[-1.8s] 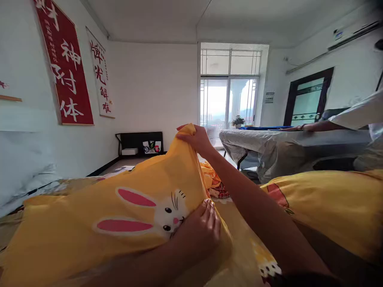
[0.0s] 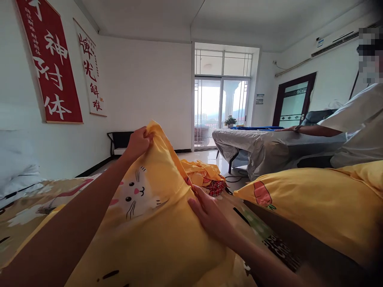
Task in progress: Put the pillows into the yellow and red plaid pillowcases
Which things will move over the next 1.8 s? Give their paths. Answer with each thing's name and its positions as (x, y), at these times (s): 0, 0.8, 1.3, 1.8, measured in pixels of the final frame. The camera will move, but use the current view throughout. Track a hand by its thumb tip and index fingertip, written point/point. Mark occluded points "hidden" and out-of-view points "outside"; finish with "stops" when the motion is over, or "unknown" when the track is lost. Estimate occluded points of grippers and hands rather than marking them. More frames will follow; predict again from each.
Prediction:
pillow in yellow bunny pillowcase: (153, 223) (127, 214) (118, 228) (119, 231)
left hand: (153, 135)/(148, 138) (143, 118)/(144, 123) (183, 149)/(176, 149) (185, 150)/(183, 153)
right hand: (188, 199)/(185, 188) (197, 205)/(199, 212) (199, 209)/(194, 203) (179, 242)/(176, 241)

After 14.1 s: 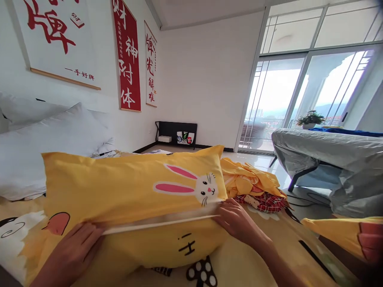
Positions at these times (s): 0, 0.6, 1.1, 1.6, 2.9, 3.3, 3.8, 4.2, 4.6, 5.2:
pillow in yellow bunny pillowcase: (135, 211) (170, 236) (171, 234) (165, 221) (157, 190) (152, 191) (155, 197) (157, 191) (153, 197) (160, 231)
left hand: (101, 224)/(105, 226) (142, 205)/(139, 211) (133, 206)/(135, 208) (140, 164)/(146, 166) (216, 238)/(210, 237) (218, 252)/(216, 251) unknown
right hand: (217, 212)/(221, 220) (226, 220)/(230, 219) (232, 224)/(244, 226) (246, 211)/(243, 219) unknown

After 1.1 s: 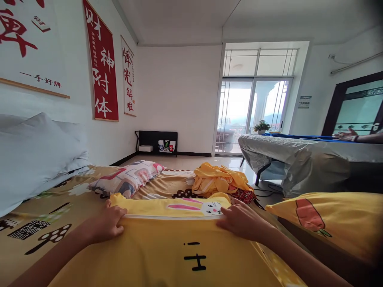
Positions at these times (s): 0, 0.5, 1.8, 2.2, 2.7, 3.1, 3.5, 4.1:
pillow in yellow bunny pillowcase: (165, 243) (158, 230) (147, 202) (143, 203) (146, 209) (148, 202) (145, 208) (152, 245)
left hand: (122, 223)/(123, 225) (128, 176)/(133, 178) (205, 236)/(200, 236) (208, 248)/(206, 248) unknown
right hand: (217, 220)/(226, 220) (226, 206)/(224, 214) unknown

